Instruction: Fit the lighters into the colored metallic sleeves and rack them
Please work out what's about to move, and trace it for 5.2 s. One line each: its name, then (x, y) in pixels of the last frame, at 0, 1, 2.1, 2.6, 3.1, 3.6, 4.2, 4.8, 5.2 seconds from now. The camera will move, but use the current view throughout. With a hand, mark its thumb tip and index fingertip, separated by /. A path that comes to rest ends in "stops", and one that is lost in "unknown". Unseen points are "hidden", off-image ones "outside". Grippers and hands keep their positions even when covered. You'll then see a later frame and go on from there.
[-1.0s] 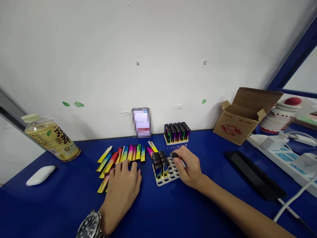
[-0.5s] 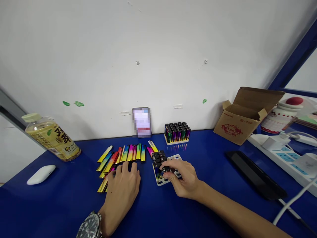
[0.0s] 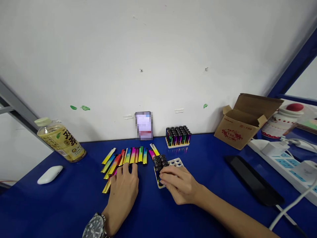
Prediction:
blue and gold lighter: hidden (155, 176) (185, 160) (184, 162) (173, 156) (171, 173) (168, 174) stops
red and gold lighter: (115, 164) (115, 164) (115, 164) (115, 164) (116, 160) (136, 167) (151, 170) (187, 157) (186, 160)
left hand: (131, 172)/(134, 168) (152, 182)/(158, 172) (145, 170)/(145, 183) (132, 162)/(129, 165) (122, 166)/(119, 170) (137, 173)/(143, 166) (148, 179)/(151, 163) (150, 183)/(156, 174) (152, 183)/(158, 175)
right hand: (167, 180)/(161, 180) (170, 178)/(175, 172) (184, 149)/(187, 169) (182, 151)/(184, 168) (175, 155)/(172, 159) (171, 174)/(168, 170) (171, 180)/(168, 164) (187, 145)/(183, 160) (182, 151)/(185, 166)

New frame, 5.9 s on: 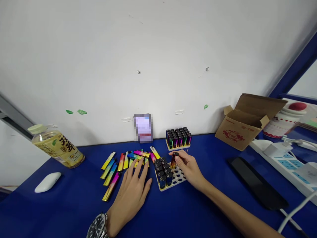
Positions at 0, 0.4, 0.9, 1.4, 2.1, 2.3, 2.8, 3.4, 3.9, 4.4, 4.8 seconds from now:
blue and gold lighter: (146, 162) (146, 169) (146, 172) (181, 175) (184, 162) (186, 164) (185, 164) (174, 163) (171, 163) stops
light blue and gold lighter: (134, 157) (134, 157) (134, 157) (134, 157) (133, 157) (133, 157) (133, 158) (139, 169) (138, 170) (140, 179) (140, 178)
left hand: (149, 179)/(149, 162) (149, 178)/(147, 182) (144, 177)/(146, 168) (158, 199)/(158, 184) (147, 174)/(145, 159) (147, 174)/(145, 160) (147, 174)/(146, 160) (148, 177)/(151, 172) (148, 178)/(151, 176) (143, 172)/(138, 172) (141, 177)/(141, 180)
right hand: (174, 156)/(170, 157) (171, 159)/(166, 162) (176, 161)/(171, 150) (178, 177)/(171, 174) (182, 152)/(183, 170) (183, 156)/(185, 170) (183, 155)/(184, 170) (175, 162)/(172, 157) (176, 163)/(169, 161) (167, 138)/(149, 133) (159, 131)/(146, 120)

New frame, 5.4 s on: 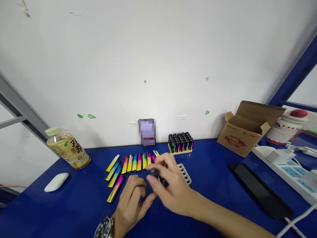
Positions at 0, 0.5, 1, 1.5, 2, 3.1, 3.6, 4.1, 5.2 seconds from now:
light blue and gold lighter: (157, 174) (186, 157) (183, 160) (182, 156) (177, 166) (177, 170) stops
green and gold lighter: (145, 161) (145, 161) (145, 161) (146, 170) (146, 176) (148, 176) (157, 181) (193, 151) (186, 162)
magenta and gold lighter: (139, 162) (139, 162) (139, 162) (139, 162) (139, 162) (139, 162) (139, 162) (140, 158) (144, 172)
left hand: (149, 188)/(147, 200) (151, 178)/(149, 164) (152, 180)/(152, 166) (150, 178)/(152, 172) (145, 179)/(143, 182) (148, 179)/(146, 183) (151, 193)/(156, 181) (149, 175)/(147, 163) (150, 178)/(151, 181)
right hand: (152, 175)/(146, 170) (184, 147)/(186, 164) (181, 152)/(184, 167) (182, 152)/(176, 153) (177, 167)/(174, 166) (180, 168)/(179, 173) (168, 186)/(165, 168) (187, 151)/(188, 157) (184, 152)/(187, 169)

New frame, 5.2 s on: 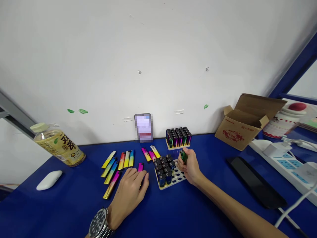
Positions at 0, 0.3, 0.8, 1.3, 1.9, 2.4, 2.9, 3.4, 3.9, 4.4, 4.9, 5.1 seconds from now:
green and gold lighter: (184, 157) (184, 158) (176, 159) (175, 169) (175, 170) (174, 170) (174, 170) (174, 170) (174, 170) hidden hidden hidden
magenta and gold lighter: (140, 168) (140, 168) (141, 168) (141, 171) (153, 185) (191, 151) (186, 156) (185, 157) (178, 154) (177, 172) (183, 186) (196, 203)
magenta and gold lighter: (111, 185) (111, 185) (111, 185) (111, 185) (111, 185) (126, 179) (139, 173) (142, 172) (142, 173) (143, 174) stops
left hand: (147, 173)/(148, 176) (147, 174)/(148, 179) (144, 172)/(144, 176) (142, 172)/(139, 177) (154, 190)/(151, 190) (131, 169)/(125, 165) (143, 178)/(145, 168) (143, 176)/(141, 169) (142, 175)/(140, 170) (146, 175)/(144, 172) (149, 175)/(146, 168) (149, 175)/(146, 169)
right hand: (182, 147)/(184, 164) (182, 147)/(184, 164) (180, 158)/(176, 160) (177, 168)/(173, 170) (167, 189)/(162, 169) (188, 146)/(185, 151) (185, 147)/(186, 162) (183, 150)/(184, 163) (179, 156)/(175, 153) (178, 168)/(175, 167) (174, 170)/(168, 165) (175, 169)/(170, 165)

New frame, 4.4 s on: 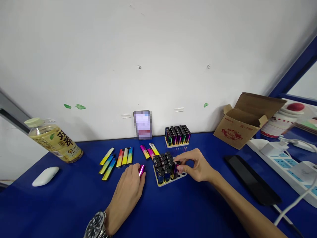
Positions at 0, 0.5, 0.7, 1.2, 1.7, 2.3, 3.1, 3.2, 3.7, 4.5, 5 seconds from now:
magenta and gold lighter: (176, 170) (182, 183) (193, 200) (193, 200) (189, 187) (179, 176) (178, 171) (181, 171) (180, 175) (174, 171) (174, 172)
magenta and gold lighter: (142, 171) (143, 171) (143, 171) (144, 171) (144, 171) (145, 172) (145, 172) (145, 172) (145, 172) (144, 173) (167, 186)
left hand: (144, 172)/(143, 169) (147, 172)/(144, 166) (147, 172)/(144, 166) (147, 173)/(146, 167) (147, 172)/(146, 167) (149, 174)/(148, 167) (149, 174)/(149, 168) (149, 173)/(149, 168) (149, 173)/(149, 167) (148, 175)/(147, 170) (171, 199)/(168, 181)
right hand: (177, 166)/(174, 165) (173, 168)/(166, 162) (173, 166)/(168, 163) (191, 200)/(205, 205) (193, 192)/(189, 194) (173, 181)/(177, 178) (175, 174)/(174, 173) (177, 172)/(177, 170) (180, 176)/(175, 164) (177, 171)/(178, 164) (168, 187)/(158, 182)

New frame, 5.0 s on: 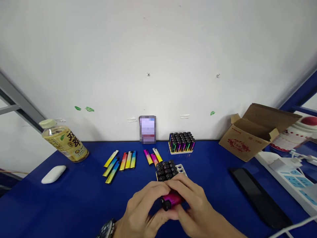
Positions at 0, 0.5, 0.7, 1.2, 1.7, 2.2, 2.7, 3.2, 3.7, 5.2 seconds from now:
magenta and gold lighter: (171, 200) (190, 153) (193, 156) (190, 156) (193, 157) (192, 158) (191, 159) (179, 158) (175, 161) (176, 163)
light blue and gold lighter: (133, 159) (133, 159) (133, 159) (143, 159) (143, 159) (144, 159) (143, 164) (142, 171) (140, 172) hidden
silver and gold lighter: (128, 161) (128, 161) (128, 161) (128, 161) (128, 161) (128, 161) (128, 161) (128, 161) (128, 161) (139, 160)
left hand: (175, 214)/(172, 194) (143, 166)/(141, 160) (144, 169)/(142, 161) (148, 172)/(149, 166) (148, 172)/(149, 167) (148, 172)/(149, 167) (145, 169)/(146, 167) (143, 169)/(142, 164) (141, 168)/(141, 163) (145, 170)/(145, 165)
right hand: (172, 199)/(162, 193) (191, 141)/(189, 159) (191, 144)/(192, 162) (194, 143)/(187, 159) (193, 145)/(193, 162) (191, 150)/(192, 162) (190, 149)/(190, 164) (181, 154)/(174, 153) (178, 160)/(172, 153) unknown

